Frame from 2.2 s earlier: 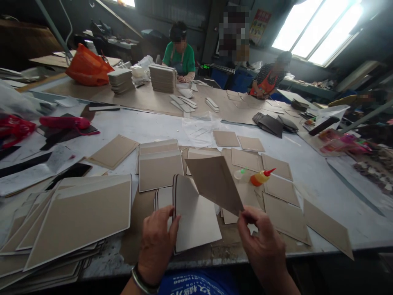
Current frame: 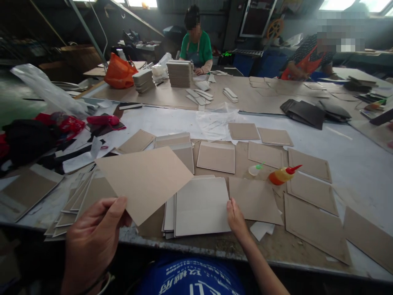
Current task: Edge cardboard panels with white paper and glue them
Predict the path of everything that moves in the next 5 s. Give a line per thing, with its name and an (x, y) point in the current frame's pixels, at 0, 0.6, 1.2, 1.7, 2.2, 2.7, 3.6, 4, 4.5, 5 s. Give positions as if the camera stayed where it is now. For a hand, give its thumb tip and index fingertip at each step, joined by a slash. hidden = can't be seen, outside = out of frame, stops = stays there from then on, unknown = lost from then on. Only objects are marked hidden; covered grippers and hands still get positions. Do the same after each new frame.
stack of white panels: (199, 206) (192, 201) stops
brown cardboard sheet: (145, 180) (186, 211) (190, 205) (193, 202) stops
left hand: (126, 197)/(125, 205) (153, 213)/(150, 226) (168, 208)/(164, 218) stops
right hand: (230, 201)/(229, 197) (227, 197)/(217, 201) (217, 201)/(220, 208) (216, 203)/(221, 207) stops

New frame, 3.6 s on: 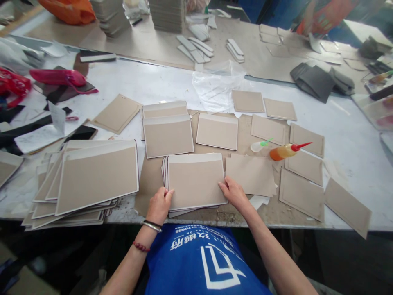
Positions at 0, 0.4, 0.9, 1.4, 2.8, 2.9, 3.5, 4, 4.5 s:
left hand: (171, 191)/(168, 198) (170, 192)/(168, 198) (171, 191)/(167, 199) (172, 192)/(168, 200) (171, 193)/(168, 199) (171, 193)/(169, 197) (170, 194)/(181, 186) (173, 204)/(174, 183) (171, 208)/(171, 186)

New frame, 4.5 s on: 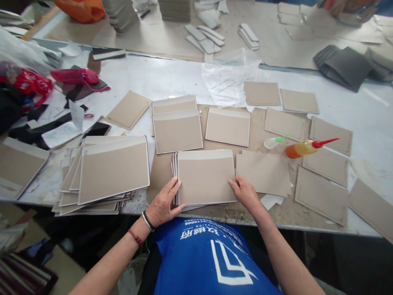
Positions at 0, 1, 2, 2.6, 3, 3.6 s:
right hand: (231, 182)/(236, 186) (231, 182)/(234, 187) (231, 182)/(235, 187) (232, 182)/(234, 186) (232, 183)/(235, 188) (210, 172)/(213, 158)

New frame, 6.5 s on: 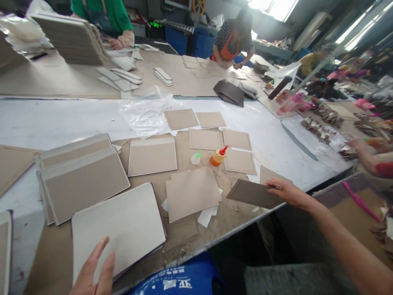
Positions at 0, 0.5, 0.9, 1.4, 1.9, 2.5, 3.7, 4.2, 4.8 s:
brown cardboard sheet: (257, 193) (170, 252) (107, 270) (108, 264) (96, 286) (52, 254) (107, 244) (110, 243) (112, 242)
right hand: (264, 189)/(263, 190) (184, 277)/(167, 254) outside (102, 269)/(98, 256) (101, 280)/(95, 264) (168, 216)/(165, 216) (152, 226)/(157, 232) (155, 225)/(158, 230) (156, 226)/(158, 230)

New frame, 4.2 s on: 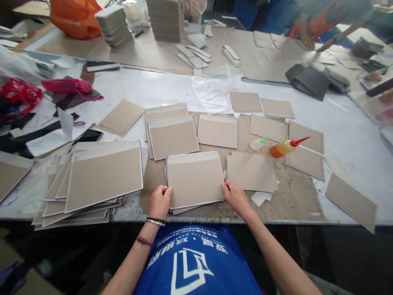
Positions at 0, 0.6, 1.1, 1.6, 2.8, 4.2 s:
left hand: (172, 188)/(171, 193) (171, 188)/(170, 193) (171, 188)/(169, 194) (171, 188)/(169, 193) (171, 191)/(179, 182) (172, 193)/(167, 184)
right hand: (224, 185)/(225, 190) (223, 186)/(224, 190) (223, 186)/(224, 190) (223, 186)/(223, 190) (223, 186)/(223, 189) (222, 178)/(222, 174)

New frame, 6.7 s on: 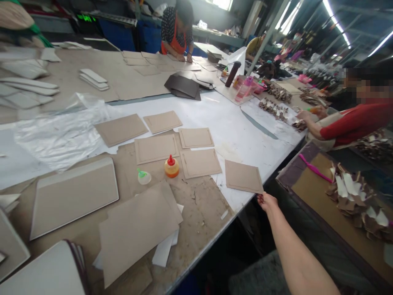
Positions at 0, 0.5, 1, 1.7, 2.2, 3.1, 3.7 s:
brown cardboard sheet: hidden hidden (220, 210) hidden hidden outside outside

